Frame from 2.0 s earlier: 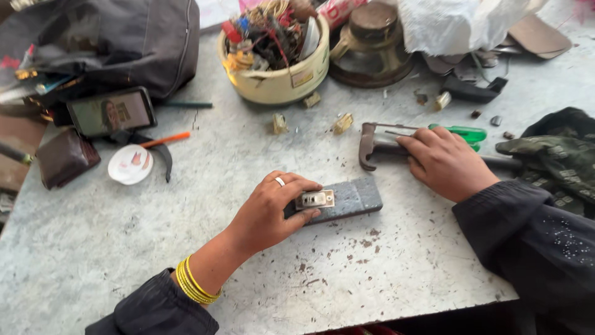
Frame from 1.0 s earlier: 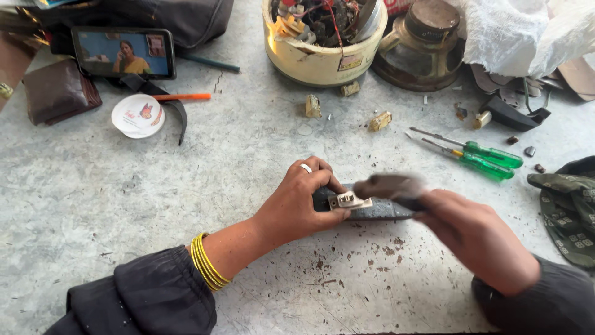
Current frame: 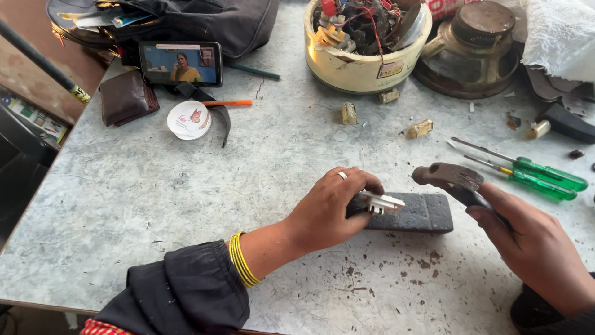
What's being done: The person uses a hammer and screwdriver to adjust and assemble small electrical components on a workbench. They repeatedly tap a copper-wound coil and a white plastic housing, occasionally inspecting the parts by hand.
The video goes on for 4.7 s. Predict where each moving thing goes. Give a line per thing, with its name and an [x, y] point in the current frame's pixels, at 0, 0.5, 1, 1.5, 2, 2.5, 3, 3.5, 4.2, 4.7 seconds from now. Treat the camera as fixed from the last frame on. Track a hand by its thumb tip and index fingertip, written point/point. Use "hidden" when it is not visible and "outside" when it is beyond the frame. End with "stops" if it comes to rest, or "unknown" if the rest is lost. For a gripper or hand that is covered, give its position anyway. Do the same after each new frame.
claw hammer with dark handle: [472, 195] [456, 204] [479, 195] [538, 228] [518, 193] outside [490, 196] [465, 208] [463, 213] [461, 215]
white plastic switch housing: [383, 202] [390, 199] [395, 207] [391, 206] [384, 211] [384, 207] [373, 201] [364, 203] [360, 204] [370, 218]
left hand: [374, 217]/[378, 191] [388, 222]/[394, 195] [384, 231]/[391, 198] [370, 219]/[369, 207] [365, 217]/[370, 201] [366, 215]/[381, 194] [358, 202]/[365, 188] [357, 203]/[354, 193] [358, 203]/[356, 185] [367, 238]/[375, 180]
right hand: [470, 215]/[479, 182] [452, 220]/[452, 174] [472, 215]/[479, 174] [491, 235]/[493, 200] [511, 209]/[520, 176] unknown

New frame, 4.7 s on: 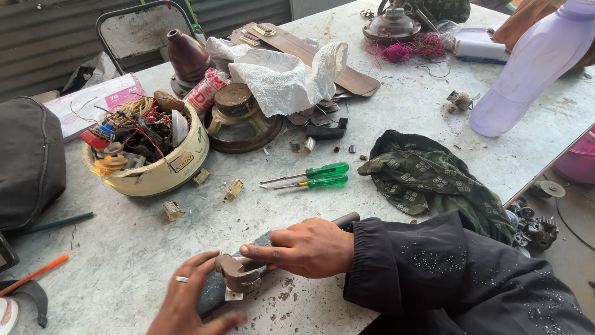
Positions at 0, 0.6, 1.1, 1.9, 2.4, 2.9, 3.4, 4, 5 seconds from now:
claw hammer with dark handle: [277, 251] [277, 246] [277, 247] [279, 246] [278, 245] [280, 238] [283, 238] [301, 215] [297, 219]
white plastic switch housing: [233, 293] [230, 261] [235, 250] [222, 259] [216, 260] [222, 260] [223, 259] [226, 259] [227, 255]
left hand: [241, 313]/[220, 258] [236, 289]/[216, 242] [219, 277]/[211, 251] [213, 274]/[207, 262] [212, 275]/[206, 264] [215, 277]/[208, 264] [217, 279]/[210, 266] [218, 283]/[210, 270] [215, 274]/[207, 263]
right hand: [273, 271]/[242, 251] [273, 263]/[243, 232] [274, 264]/[243, 233] [273, 265]/[240, 243] [276, 263]/[243, 239] [272, 260]/[244, 230] [274, 257]/[245, 227] [281, 227]/[258, 211] [482, 83]/[562, 54]

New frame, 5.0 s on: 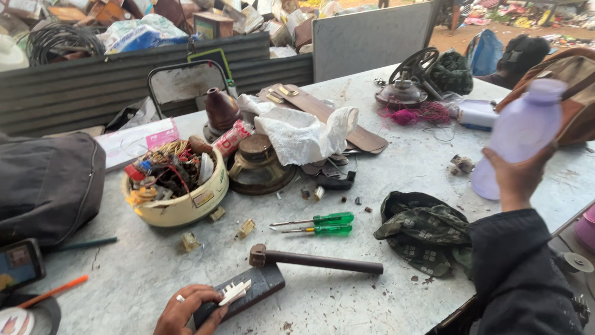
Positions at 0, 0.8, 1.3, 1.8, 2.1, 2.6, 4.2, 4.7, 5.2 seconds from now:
white plastic switch housing: [235, 292] hidden hidden hidden [231, 287] [229, 293] [252, 269] [221, 322] [224, 320]
lavender plastic water bottle: [521, 138] outside hidden outside outside outside hidden hidden hidden
right hand: [484, 153]/[554, 135] [565, 295]/[549, 241] outside/[570, 262] [590, 314]/[492, 261] [529, 293]/[456, 259] [586, 326]/[493, 270] unknown

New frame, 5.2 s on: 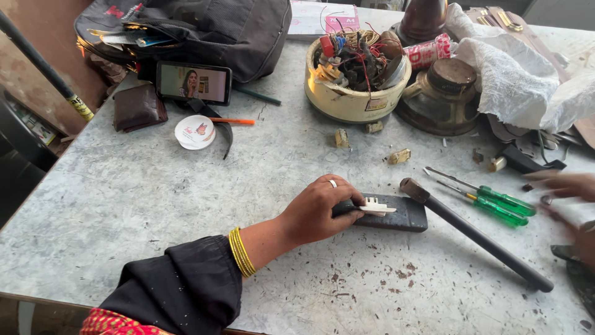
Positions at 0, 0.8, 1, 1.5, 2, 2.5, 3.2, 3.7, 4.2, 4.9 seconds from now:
claw hammer with dark handle: [470, 231] [460, 219] [478, 206] [460, 234] [460, 231] [460, 230] [497, 214] [569, 209] [470, 208] [459, 211]
left hand: [358, 216]/[359, 205] [361, 216]/[364, 203] [361, 216]/[365, 205] [363, 221]/[366, 209] [370, 224]/[368, 199] [369, 217]/[368, 189] [370, 217]/[372, 185] [368, 218]/[372, 179] [368, 220]/[368, 195] [365, 218]/[371, 198]
right hand: [506, 214]/[506, 184] [432, 220]/[432, 181] [454, 216]/[465, 181] [437, 243]/[430, 198] [435, 242]/[426, 197] [439, 241]/[435, 200] [468, 227]/[469, 209] [480, 216]/[492, 182] [451, 216]/[451, 178] [443, 213]/[439, 181]

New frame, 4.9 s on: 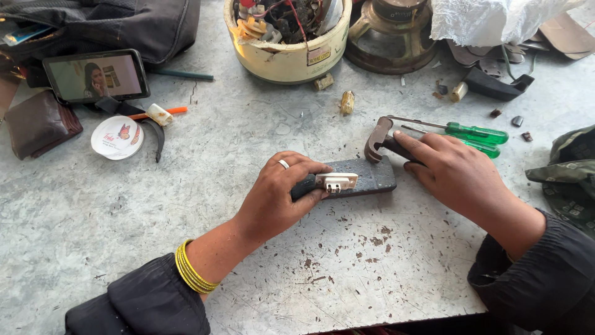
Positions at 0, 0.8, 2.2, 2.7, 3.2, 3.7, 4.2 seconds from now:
claw hammer with dark handle: [423, 163] [440, 167] stops
large green-handled screwdriver: [452, 128] [456, 126] [427, 143] [434, 141] [446, 135] [451, 139] [442, 149]
right hand: [408, 167]/[397, 134] [449, 142]/[455, 132] [443, 157]/[442, 137] [472, 143]/[473, 117] [493, 129]/[498, 108] [498, 126]/[498, 117] [490, 139]/[489, 123]

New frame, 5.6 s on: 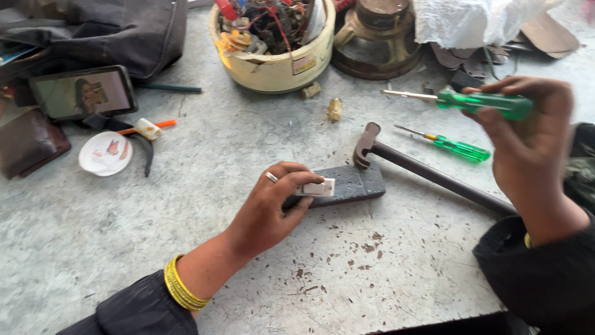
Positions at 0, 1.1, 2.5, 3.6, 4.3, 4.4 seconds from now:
large green-handled screwdriver: [457, 100] [437, 109] [444, 110] stops
small green screwdriver with yellow collar: [443, 142] [443, 142] [381, 188] [398, 181] [377, 137] [371, 136]
right hand: [483, 115]/[504, 96] [438, 137]/[446, 120] [406, 199]/[385, 184] [406, 200]/[400, 174] [383, 121]/[381, 102] [378, 120]/[378, 102]

